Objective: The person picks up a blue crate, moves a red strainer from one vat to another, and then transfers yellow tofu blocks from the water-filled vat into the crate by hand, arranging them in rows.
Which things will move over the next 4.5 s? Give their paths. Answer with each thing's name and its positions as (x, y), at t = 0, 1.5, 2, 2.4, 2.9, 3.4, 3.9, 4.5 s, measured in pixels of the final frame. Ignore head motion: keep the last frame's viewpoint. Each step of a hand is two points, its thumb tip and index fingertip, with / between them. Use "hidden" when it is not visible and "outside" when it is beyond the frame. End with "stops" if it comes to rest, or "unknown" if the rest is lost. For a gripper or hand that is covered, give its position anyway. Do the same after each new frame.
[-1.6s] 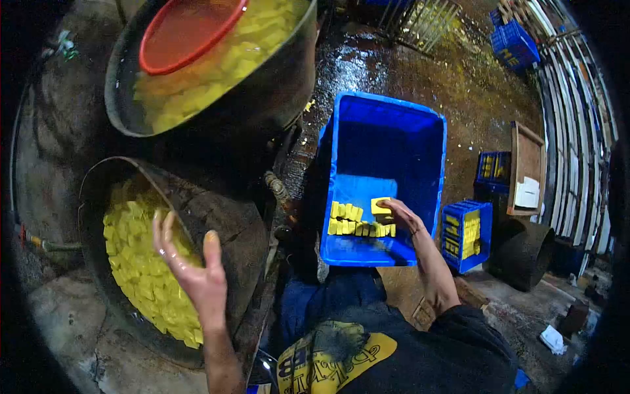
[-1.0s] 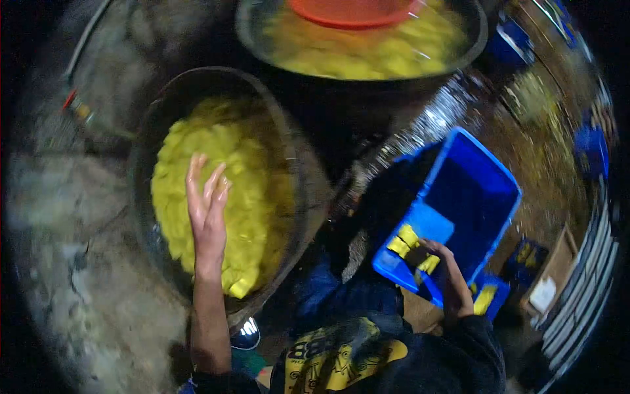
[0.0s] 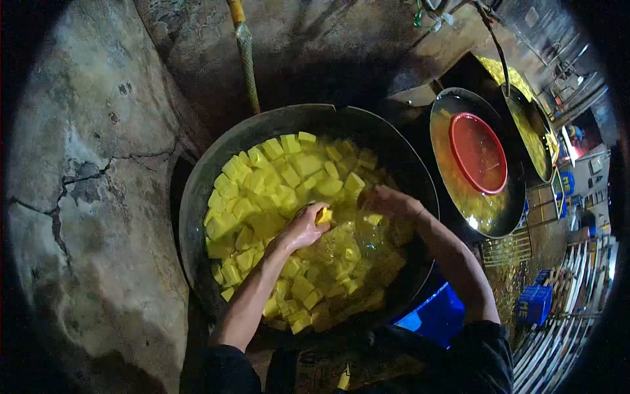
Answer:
handful of yellow tofu blocks: (324, 216) (309, 188) (284, 193) (270, 194) (265, 200) (293, 195) (389, 231) (424, 309)
left hand: (325, 222)/(328, 204) (295, 177)/(305, 173) (269, 185)/(279, 176) (244, 198)/(263, 179) (240, 202)/(255, 188) (266, 190)/(279, 179) (382, 210)/(393, 200) (442, 285)/(452, 255)
right hand: (362, 214)/(362, 207) (314, 178)/(316, 169) (292, 142)/(298, 128) (293, 137)/(291, 133) (270, 157)/(276, 146) (305, 195)/(301, 184) (394, 243)/(409, 191) (430, 306)/(422, 305)

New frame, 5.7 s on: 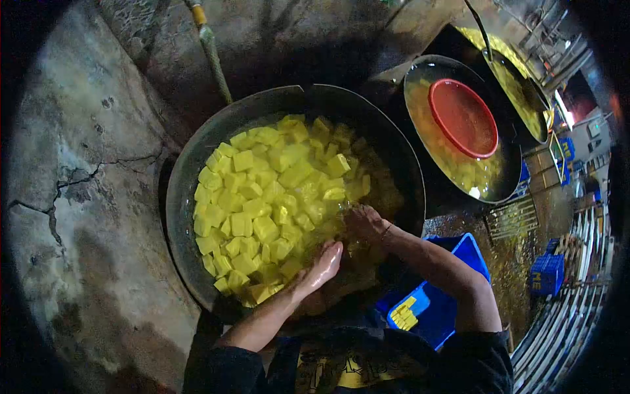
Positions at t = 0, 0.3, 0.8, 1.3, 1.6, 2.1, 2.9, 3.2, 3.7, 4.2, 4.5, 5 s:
handful of yellow tofu blocks: hidden hidden hidden (279, 180) (266, 190) (212, 204) (236, 203) (269, 197) (432, 232) (445, 308) (440, 309) (417, 303)
left hand: (336, 250)/(339, 236) (324, 212)/(316, 190) (307, 200)/(298, 183) (264, 178)/(276, 175) (252, 186)/(261, 173) (194, 203)/(201, 187) (212, 204)/(222, 188) (252, 186)/(262, 177) (432, 212)/(432, 193) (430, 301)/(423, 296) (414, 305)/(417, 303) (407, 301)/(407, 299)
right hand: (352, 228)/(347, 221) (341, 192)/(333, 179) (290, 163)/(287, 150) (287, 179)/(287, 168) (259, 176)/(260, 167) (241, 162)/(237, 150) (281, 175)/(274, 173) (279, 198)/(279, 186) (434, 248)/(440, 186) (454, 305)/(444, 302) (446, 307)/(438, 304) (419, 299)/(421, 305)

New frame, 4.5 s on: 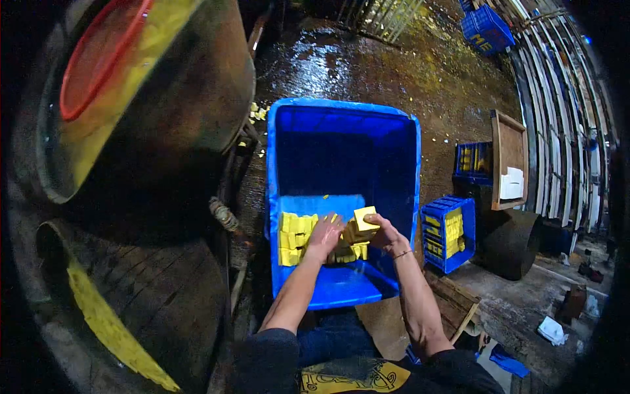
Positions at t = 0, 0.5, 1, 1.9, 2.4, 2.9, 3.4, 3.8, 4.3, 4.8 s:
handful of yellow tofu blocks: (362, 224) (340, 221) hidden hidden hidden hidden hidden hidden hidden hidden
handful of yellow tofu blocks: hidden hidden hidden hidden hidden hidden (97, 337) (110, 346) (106, 365) (80, 354)
left hand: (336, 230)/(339, 222) (324, 231)/(325, 227) (294, 301)/(294, 276) (136, 338)/(127, 322) (120, 318)/(117, 313) (112, 313)/(115, 306) (99, 330)/(92, 321) (110, 354)/(102, 342) (104, 370)/(92, 357) unknown
right hand: (366, 215)/(354, 217) (335, 217)/(352, 212) (330, 218)/(328, 203) (129, 293)/(127, 285) (118, 290)/(111, 285) (73, 321)/(79, 303) (90, 351)/(83, 336) (96, 315)/(96, 305) (92, 341)/(87, 326) unknown

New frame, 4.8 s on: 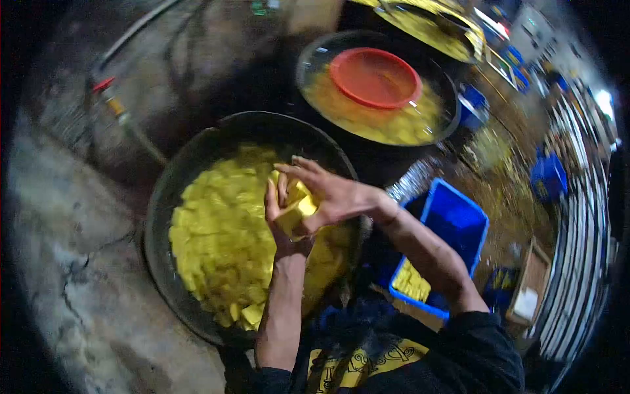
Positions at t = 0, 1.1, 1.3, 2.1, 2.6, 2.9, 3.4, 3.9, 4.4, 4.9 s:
handful of yellow tofu blocks: hidden hidden hidden hidden hidden (224, 232) (218, 225) (216, 245) (205, 231) (382, 204)
left hand: (263, 180)/(291, 164) (292, 201)/(269, 187) (302, 244)/(286, 232) (248, 237)/(245, 220) (251, 240)/(250, 229) (226, 230)/(220, 221) (208, 221)/(213, 212) (197, 245)/(199, 232) (208, 224)/(206, 216) (349, 168)/(370, 159)
right hand: (305, 228)/(283, 164) (400, 249)/(406, 243) (429, 214)/(436, 209) (285, 208)/(274, 190) (217, 197)/(226, 184) (225, 195)/(220, 194) (204, 222)/(214, 210) (190, 211)/(194, 199) (199, 232)/(195, 220) (386, 223)/(364, 173)

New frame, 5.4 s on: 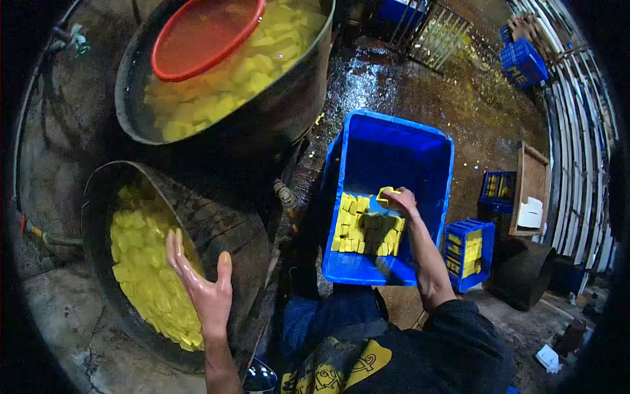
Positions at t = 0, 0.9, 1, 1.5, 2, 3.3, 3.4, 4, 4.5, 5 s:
handful of yellow tofu blocks: hidden hidden hidden hidden hidden (140, 281) (139, 283) (142, 292) (121, 290) (140, 287)
left hand: (220, 253)/(178, 228) (143, 296)/(130, 283) (178, 300)/(169, 287) (196, 298)/(190, 284) (151, 254)/(153, 243) (133, 293)/(133, 273) (135, 296)/(133, 277) (141, 305)/(134, 289) (122, 284)/(117, 276) (99, 264)/(114, 232)
right hand: (385, 191)/(394, 192) (357, 167)/(361, 158) (301, 175)/(304, 158) (218, 269)/(211, 262) (143, 223)/(139, 212) (123, 258)/(120, 247) (132, 248)/(124, 245) (126, 269)/(126, 257) (115, 301)/(112, 287) (137, 308)/(121, 252)

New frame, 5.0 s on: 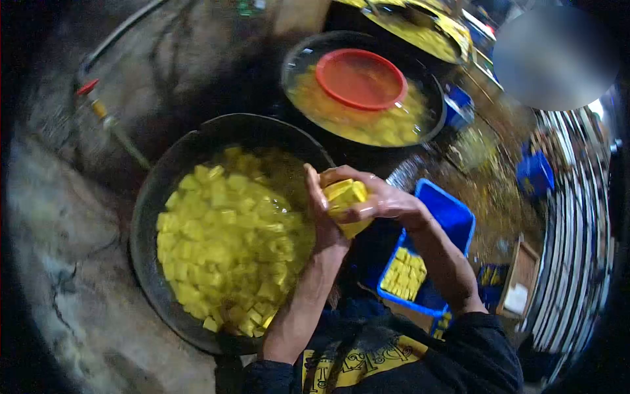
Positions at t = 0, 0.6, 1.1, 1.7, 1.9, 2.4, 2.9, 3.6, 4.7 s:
handful of yellow tofu blocks: (348, 204) (408, 223) hidden hidden hidden hidden hidden hidden hidden
handful of yellow tofu blocks: hidden hidden hidden hidden (263, 246) (251, 234) (239, 222) (224, 215) (194, 234)
left hand: (309, 169)/(336, 159) (372, 220)/(352, 185) (374, 217)/(341, 190) (271, 262)/(258, 251) (264, 253)/(250, 236) (253, 225)/(250, 213) (233, 218)/(234, 210) (211, 211)/(217, 199) (179, 241)/(182, 226)
right hand: (346, 216)/(325, 176) (409, 215)/(411, 223) (388, 245)/(393, 238) (297, 221)/(286, 213) (302, 222)/(293, 215) (233, 183)/(233, 169) (246, 156)/(235, 156) (223, 204)/(218, 186) (197, 186)/(196, 183)

